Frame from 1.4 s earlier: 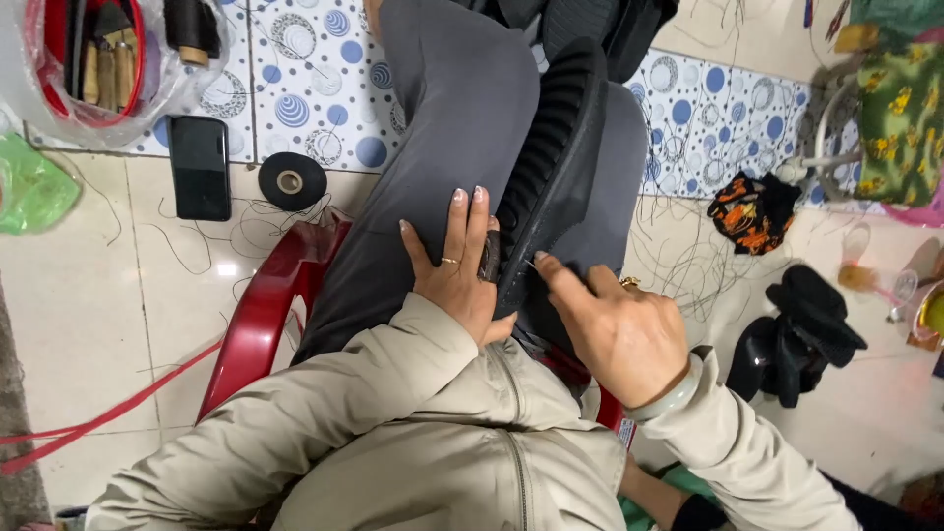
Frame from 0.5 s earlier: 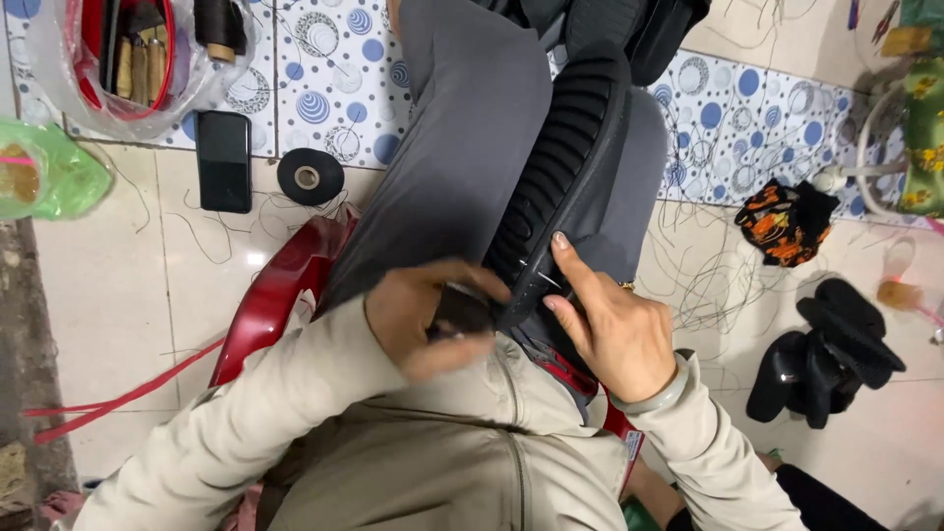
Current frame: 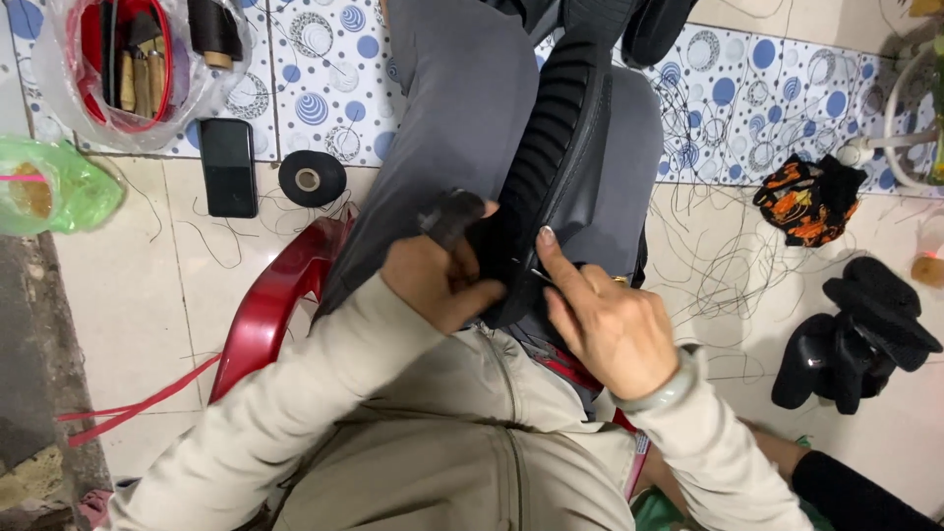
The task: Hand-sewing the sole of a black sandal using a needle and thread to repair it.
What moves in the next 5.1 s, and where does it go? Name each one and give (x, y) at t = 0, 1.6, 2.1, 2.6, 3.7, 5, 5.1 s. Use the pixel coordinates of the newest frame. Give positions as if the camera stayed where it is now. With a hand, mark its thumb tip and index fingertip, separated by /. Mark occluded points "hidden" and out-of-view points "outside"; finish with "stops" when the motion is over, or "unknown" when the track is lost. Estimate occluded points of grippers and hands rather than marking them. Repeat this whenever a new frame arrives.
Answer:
sewing awl with wooden handle: (549, 280) hidden (598, 291) (548, 266) (550, 264) (650, 299) (665, 304)
black sewing thread: hidden hidden (544, 264) hidden hidden hidden (584, 271)
left hand: (520, 289)/(488, 274) (431, 362)/(448, 333) outside (441, 223)/(428, 143) (510, 317)/(495, 215) (540, 292)/(524, 224) (533, 292)/(527, 218)

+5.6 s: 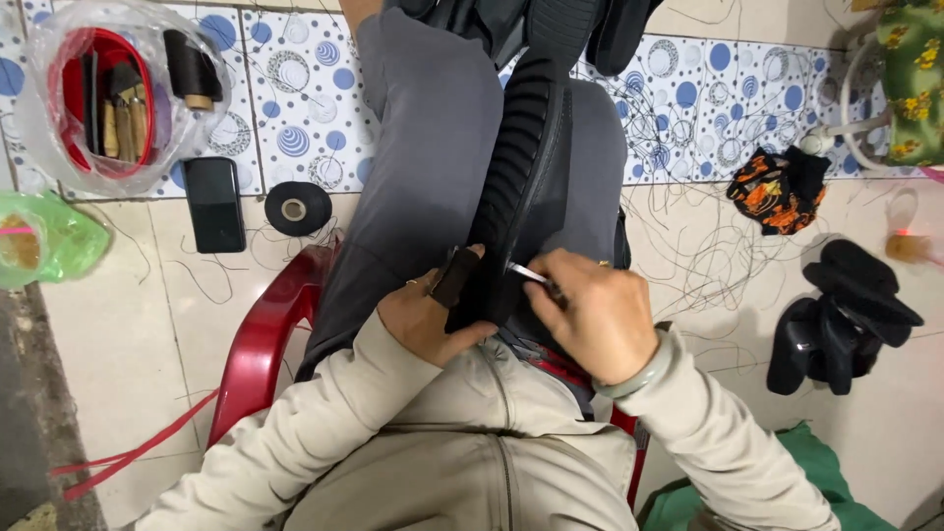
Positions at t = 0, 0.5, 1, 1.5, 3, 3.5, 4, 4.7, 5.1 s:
black sandal with ribbed sole: (519, 192) (517, 192) (517, 192) (520, 192) (530, 175) (528, 177) (524, 185) (526, 193) (534, 174)
sewing awl with wooden handle: (543, 282) (561, 284) (580, 287) (522, 255) hidden (536, 263) (531, 260) (602, 297) (565, 288)
black sewing thread: (528, 289) (560, 275) (528, 268) hidden hidden hidden hidden (557, 273) (552, 276)
left hand: (504, 333)/(484, 250) (464, 331)/(426, 326) outside/(410, 26) (492, 304)/(462, 195) (510, 320)/(470, 217) (501, 311)/(472, 219) (486, 243)/(499, 227) (510, 321)/(505, 270) (549, 308)/(500, 305)

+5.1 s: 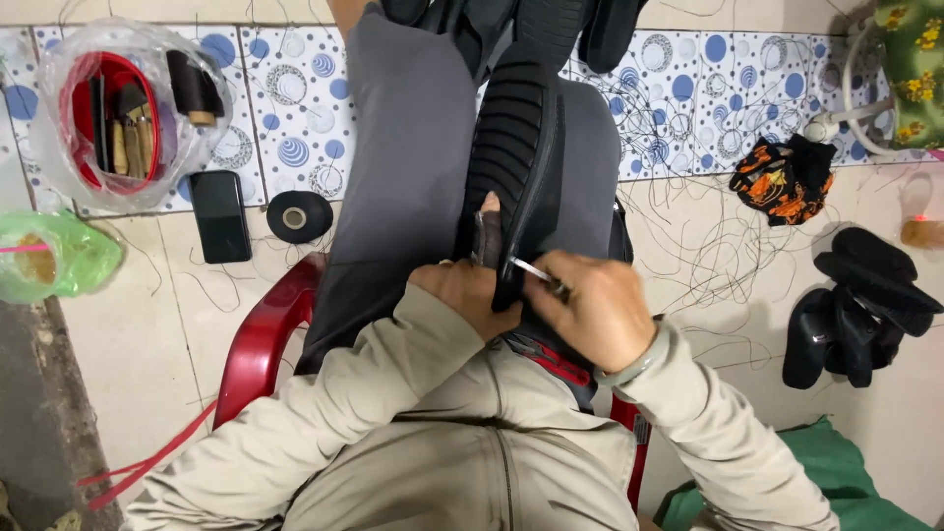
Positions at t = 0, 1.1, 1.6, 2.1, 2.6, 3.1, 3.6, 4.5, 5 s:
black sandal with ribbed sole: (518, 170) (502, 222) (502, 222) (517, 221) (517, 213) (504, 209) (517, 212) (509, 225) (515, 221)
sewing awl with wooden handle: (549, 280) (566, 319) (545, 304) (523, 287) (523, 281) (523, 298) (562, 307) (571, 295) (591, 330)
black sewing thread: (538, 270) (524, 278) (549, 255) (576, 230) (576, 230) (565, 235) (579, 227) stops
left hand: (535, 301)/(485, 299) (426, 26)/(466, 43) (343, 168)/(299, 145) (504, 333)/(502, 217) (497, 339)/(507, 213) (480, 382)/(487, 372) (516, 322)/(500, 254) (480, 322)/(452, 236) (514, 291)/(531, 254)
right hand: (532, 291)/(532, 278) (535, 310)/(564, 326) (576, 314)/(559, 274) (557, 315)/(533, 281) (523, 299)/(536, 281) (519, 305)/(514, 256) (578, 325)/(551, 270) (550, 307)/(545, 296) (553, 324)/(551, 311)

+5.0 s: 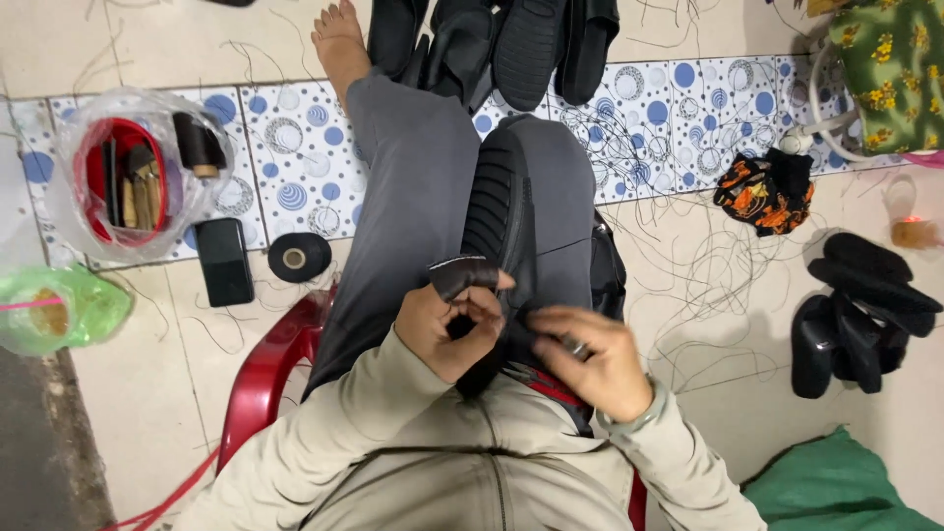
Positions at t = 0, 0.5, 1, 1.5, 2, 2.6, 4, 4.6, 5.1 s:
sewing awl with wooden handle: (572, 347) (609, 352) outside (548, 323) (516, 303) (508, 299) (511, 310) (578, 310) (803, 385)
black sewing thread: (558, 251) (571, 251) (540, 274) (514, 293) hidden hidden hidden (519, 305) (551, 330)
left hand: (494, 315)/(507, 279) (531, 353)/(529, 332) (405, 380)/(427, 376) (375, 66)/(415, 88) (412, 260)/(381, 193) (492, 345)/(485, 230) (466, 306)/(454, 264) (487, 377)/(471, 320) (451, 364)/(418, 313)
right hand: (537, 344)/(534, 332) (560, 360)/(573, 301) (896, 293)/(908, 264) (522, 309)/(546, 325) (550, 327)/(522, 295) (539, 327)/(515, 292) (513, 317)/(500, 277) (548, 319)/(556, 326) (742, 390)/(716, 341)

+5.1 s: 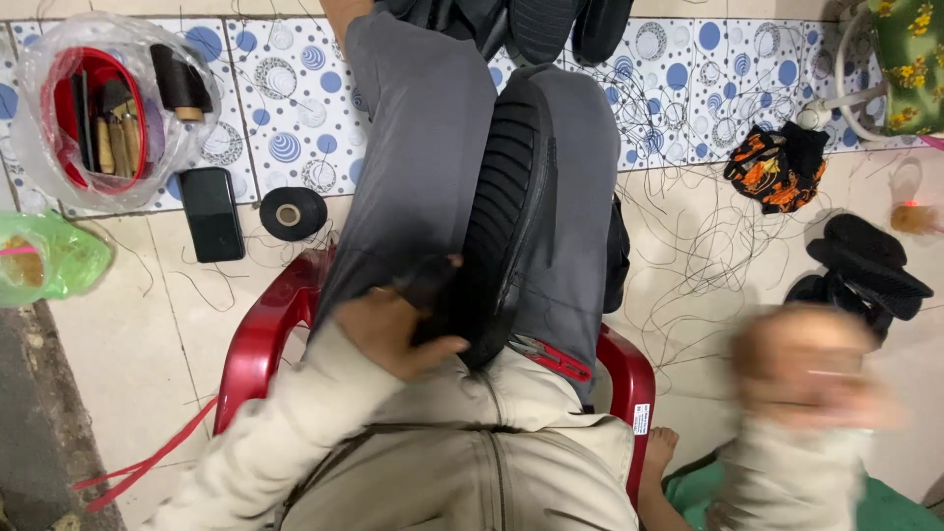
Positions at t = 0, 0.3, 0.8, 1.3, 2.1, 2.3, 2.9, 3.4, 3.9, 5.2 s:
sewing awl with wooden handle: (826, 376) (835, 293) (581, 293) (543, 269) (548, 274) (541, 265) (544, 275) (570, 282) (536, 266) (495, 258)
black sewing thread: (561, 305) (561, 299) (541, 258) hidden hidden hidden hidden (483, 264) (492, 263) (481, 260)
left hand: (464, 340)/(431, 285) (450, 300)/(482, 296) outside (469, 264)/(450, 167) (514, 319)/(511, 197) (514, 310)/(512, 193) (493, 353)/(500, 337) (474, 273)/(477, 215) (484, 276)/(490, 213) (482, 257)/(487, 235)
right hand: (760, 377)/(739, 327) (782, 282)/(802, 244) (553, 280)/(579, 303) (571, 292)/(548, 258) (545, 282)/(546, 221) (533, 268)/(541, 217) (537, 286)/(536, 228) (579, 292)/(551, 244) (565, 296)/(533, 267) (510, 284)/(499, 251)

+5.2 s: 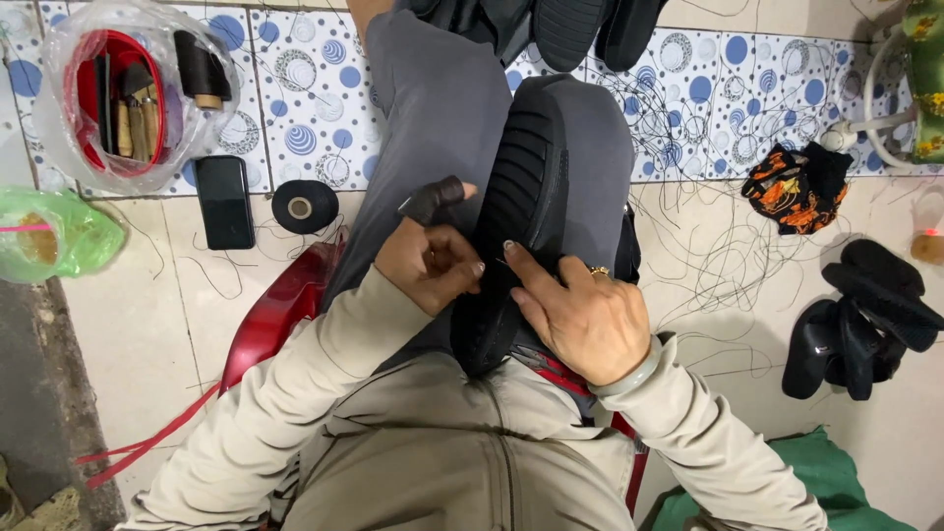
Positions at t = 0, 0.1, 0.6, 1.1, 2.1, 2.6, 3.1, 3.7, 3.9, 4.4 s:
sewing awl with wooden handle: (504, 264) (527, 272) (647, 311) (598, 278) (623, 325) (666, 343) outside (632, 339) (632, 345) (593, 314)
black sewing thread: (490, 265) (499, 268) (571, 284) (553, 286) (576, 299) (595, 318) (577, 307) (566, 321) (568, 324) (552, 279)
left hand: (490, 263)/(497, 241) (484, 278)/(491, 208) (529, 299)/(516, 225) (521, 355)/(503, 255) (556, 281)/(580, 241) (594, 344)/(597, 298) (434, 361)/(382, 353) (445, 296)/(469, 219) (440, 375)/(430, 374) outside/(448, 16)
right hand: (518, 291)/(509, 257) (522, 292)/(517, 253) (646, 330)/(629, 282) (569, 295)/(567, 283) (580, 327)/(582, 327) (602, 362)/(636, 264) outside (588, 335)/(603, 338) (589, 339)/(605, 342) (571, 289)/(595, 319)

